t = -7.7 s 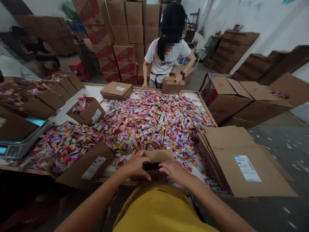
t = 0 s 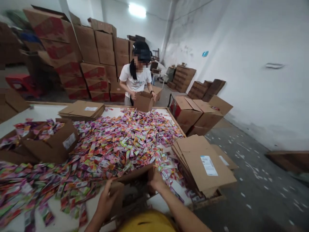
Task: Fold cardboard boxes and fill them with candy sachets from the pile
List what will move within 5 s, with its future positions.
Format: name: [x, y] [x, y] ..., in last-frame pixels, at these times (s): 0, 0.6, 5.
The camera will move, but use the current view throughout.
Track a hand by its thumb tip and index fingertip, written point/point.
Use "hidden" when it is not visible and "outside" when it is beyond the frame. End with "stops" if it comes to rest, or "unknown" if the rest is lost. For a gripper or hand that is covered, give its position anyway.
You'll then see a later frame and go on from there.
brown cardboard box with label: [133, 190] [136, 189] [129, 161]
left hand: [119, 188]/[118, 179] [123, 215]/[125, 189] [114, 169]/[110, 159]

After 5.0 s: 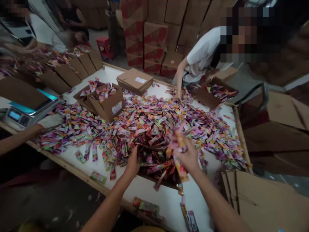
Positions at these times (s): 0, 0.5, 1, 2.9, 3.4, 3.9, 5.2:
brown cardboard box with label: [157, 164] [169, 175] [175, 172] [94, 150] [90, 148] [86, 147] [86, 147]
brown cardboard box with label: [270, 205] [270, 205] hidden hidden outside [263, 227] [141, 206]
handful of candy sachets: [178, 152] [159, 169] hidden hidden hidden hidden hidden
left hand: [140, 159]/[140, 144] [134, 154]/[140, 154] [141, 156]/[144, 157] [86, 177]/[88, 176] unknown
right hand: [174, 149]/[177, 141] [155, 173]/[150, 162] [166, 181]/[157, 173] [81, 145]/[82, 132] outside outside unknown

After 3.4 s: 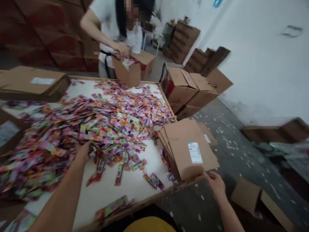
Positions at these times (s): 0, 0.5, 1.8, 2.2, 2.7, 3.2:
brown cardboard box with label: [191, 148] [189, 148] [74, 221] [83, 208] [80, 222] [83, 209]
right hand: [202, 170]/[206, 170] [207, 163]/[214, 169] unknown

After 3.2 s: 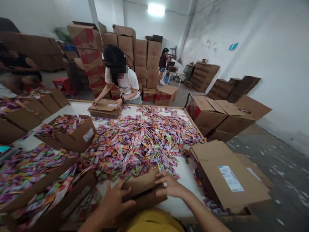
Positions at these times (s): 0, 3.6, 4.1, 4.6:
brown cardboard box with label: [141, 191] [139, 156] [144, 158] [141, 165]
handful of candy sachets: hidden [144, 131] [152, 132] [134, 147]
left hand: [132, 202]/[132, 191] [127, 160]/[116, 155] [135, 165]/[136, 167] [133, 169]/[134, 171]
right hand: [156, 193]/[155, 185] [144, 129]/[141, 125] [148, 134]/[149, 131] [140, 150]/[140, 150]

